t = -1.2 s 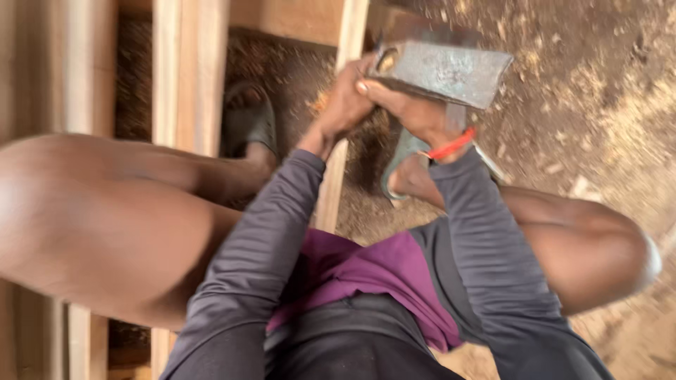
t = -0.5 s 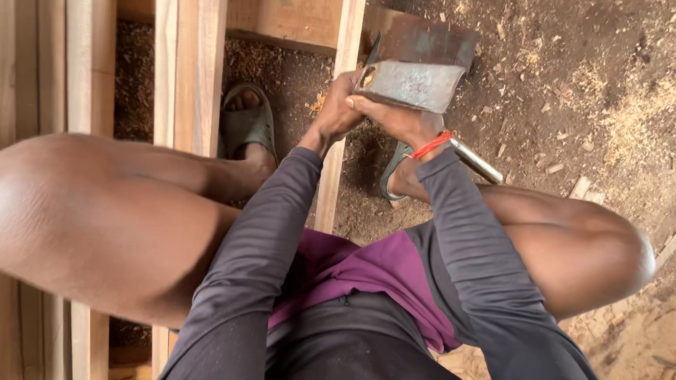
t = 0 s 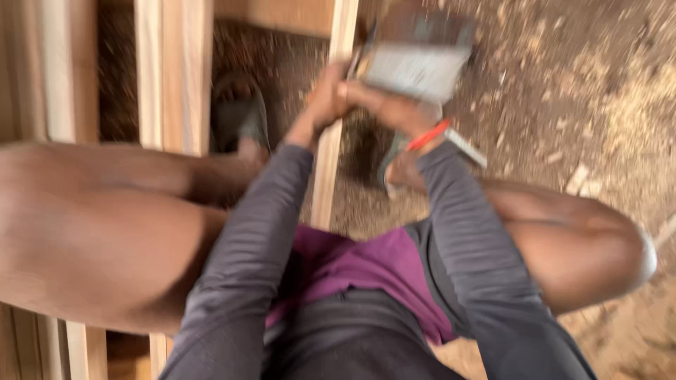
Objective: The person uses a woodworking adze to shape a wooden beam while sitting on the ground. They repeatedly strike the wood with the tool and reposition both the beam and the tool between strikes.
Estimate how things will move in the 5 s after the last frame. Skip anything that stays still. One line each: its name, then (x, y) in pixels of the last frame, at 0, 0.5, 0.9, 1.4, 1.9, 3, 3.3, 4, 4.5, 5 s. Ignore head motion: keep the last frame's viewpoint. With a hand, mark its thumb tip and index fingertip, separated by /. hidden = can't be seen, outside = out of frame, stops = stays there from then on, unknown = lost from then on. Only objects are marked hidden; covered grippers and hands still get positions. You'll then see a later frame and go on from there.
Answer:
steel-headed adze: (410, 72) (424, 61) (422, 65) (421, 63) (421, 66) (440, 70) (404, 67) (437, 83) (394, 93) (431, 101)
wooden-handled chisel: hidden hidden hidden hidden hidden hidden hidden (352, 62) (347, 52) (341, 42)
left hand: (365, 85)/(361, 59) (369, 76)/(362, 48) (377, 73)/(368, 40) (373, 77)/(364, 41) (376, 75)/(372, 33) (363, 81)/(358, 60) (372, 75)/(362, 37) (384, 84)/(379, 63) (369, 82)/(370, 72) (357, 62)/(356, 44)
right hand: (342, 92)/(349, 66) (348, 88)/(363, 79) (342, 86)/(357, 52) (346, 84)/(355, 70) (344, 84)/(347, 69) (349, 82)/(342, 72) (335, 89)/(346, 60) (356, 90)/(375, 44) (338, 102)/(362, 53) (372, 95)/(394, 57)

